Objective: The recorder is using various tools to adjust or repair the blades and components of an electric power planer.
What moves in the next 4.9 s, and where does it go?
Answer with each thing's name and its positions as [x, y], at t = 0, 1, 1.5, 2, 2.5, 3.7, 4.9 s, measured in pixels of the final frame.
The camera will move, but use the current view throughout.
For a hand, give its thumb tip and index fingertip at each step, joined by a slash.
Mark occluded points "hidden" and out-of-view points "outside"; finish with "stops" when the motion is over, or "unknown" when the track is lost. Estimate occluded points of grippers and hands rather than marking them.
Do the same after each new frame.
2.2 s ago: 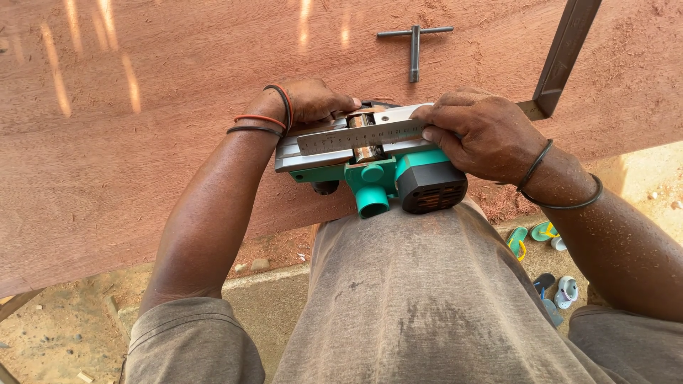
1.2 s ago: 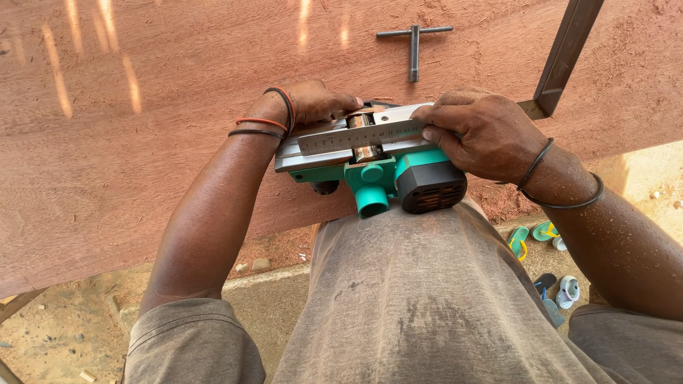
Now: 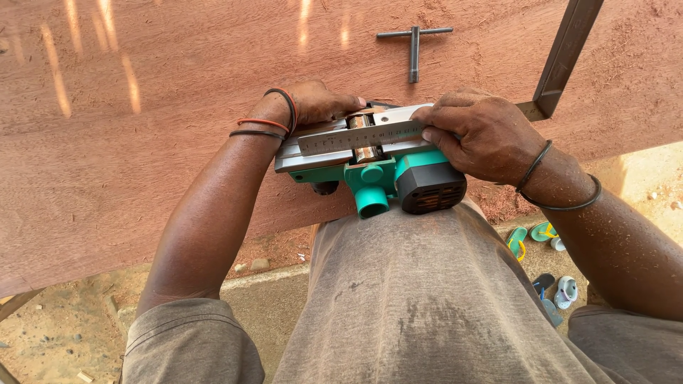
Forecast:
metal try square: [412, 130] [411, 131] [446, 123] [494, 137] [491, 138] [486, 137] [407, 134]
right hand: [429, 136]/[419, 121] [427, 136]/[418, 120] [465, 130]/[454, 116] [510, 145]/[498, 126] [507, 145]/[494, 124] [502, 145]/[491, 125] [422, 139]/[414, 121]

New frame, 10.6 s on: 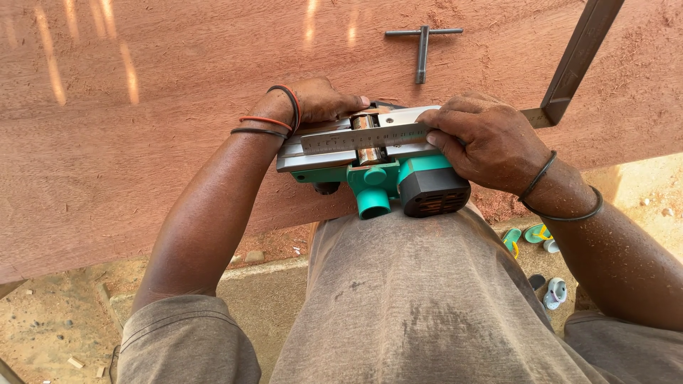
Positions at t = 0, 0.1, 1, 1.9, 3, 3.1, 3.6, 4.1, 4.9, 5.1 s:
green electric power planer: [398, 160] [397, 160] [398, 161] [399, 161] [398, 160] [397, 161] [402, 159] [400, 165] [402, 173] [403, 174]
metal try square: [416, 132] [416, 132] [416, 134] [416, 133] [416, 133] [416, 133] [454, 35] [446, 7] stops
T-handle socket wrench: [423, 49] [423, 49] [423, 49] [423, 49] [423, 49] [423, 49] [423, 49] [423, 49] [380, 121] [374, 133]
left hand: [368, 105]/[339, 116] [368, 106]/[338, 118] [369, 106]/[339, 120] [370, 106]/[339, 115] [371, 106]/[340, 116] [371, 106]/[340, 116] [379, 100]/[341, 123] [373, 112]/[344, 126] [372, 115]/[342, 130] [372, 115]/[343, 133]
right hand: [433, 140]/[424, 122] [434, 139]/[425, 121] [434, 140]/[424, 122] [433, 140]/[425, 121] [433, 139]/[426, 121] [431, 139]/[426, 122] [476, 57]/[475, 41] [431, 49]/[441, 35] [411, 116]/[379, 116] [413, 128]/[371, 127]

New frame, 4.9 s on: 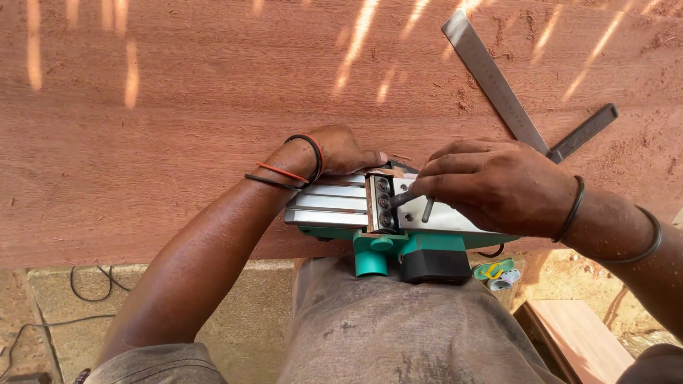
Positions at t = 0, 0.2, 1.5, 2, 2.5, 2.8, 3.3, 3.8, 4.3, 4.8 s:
T-handle socket wrench: [414, 194] [406, 205] [410, 208] [411, 206] [410, 202] [410, 213] [408, 211] [434, 211] stops
left hand: [387, 162]/[348, 165] [386, 162]/[348, 168] [387, 161]/[349, 164] [386, 160]/[350, 164] [389, 161]/[350, 168] [386, 160]/[350, 163] [387, 150]/[351, 173] [374, 254]/[355, 155] [385, 250]/[367, 157] [391, 154]/[365, 154]
right hand: [443, 194]/[413, 187] [443, 206]/[404, 198] [427, 219]/[415, 196] [426, 212]/[417, 194] [436, 214]/[411, 201] [453, 222]/[413, 218] [433, 214]/[399, 204] [395, 213]/[421, 200] [388, 199]/[419, 193] [387, 201]/[413, 198]

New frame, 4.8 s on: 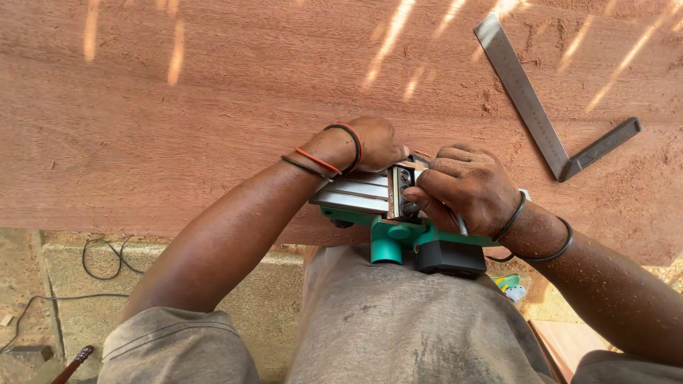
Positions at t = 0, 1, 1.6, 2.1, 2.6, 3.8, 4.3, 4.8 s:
T-handle socket wrench: [454, 213] [449, 207] [449, 174] [446, 175] [435, 165] [447, 180] [433, 171] [425, 164]
right hand: [409, 197]/[434, 196] [410, 183]/[439, 189] [413, 165]/[429, 153] [408, 169]/[425, 158] [406, 147]/[428, 155] [411, 181]/[426, 165] [404, 167]/[416, 157] [403, 148]/[425, 156]

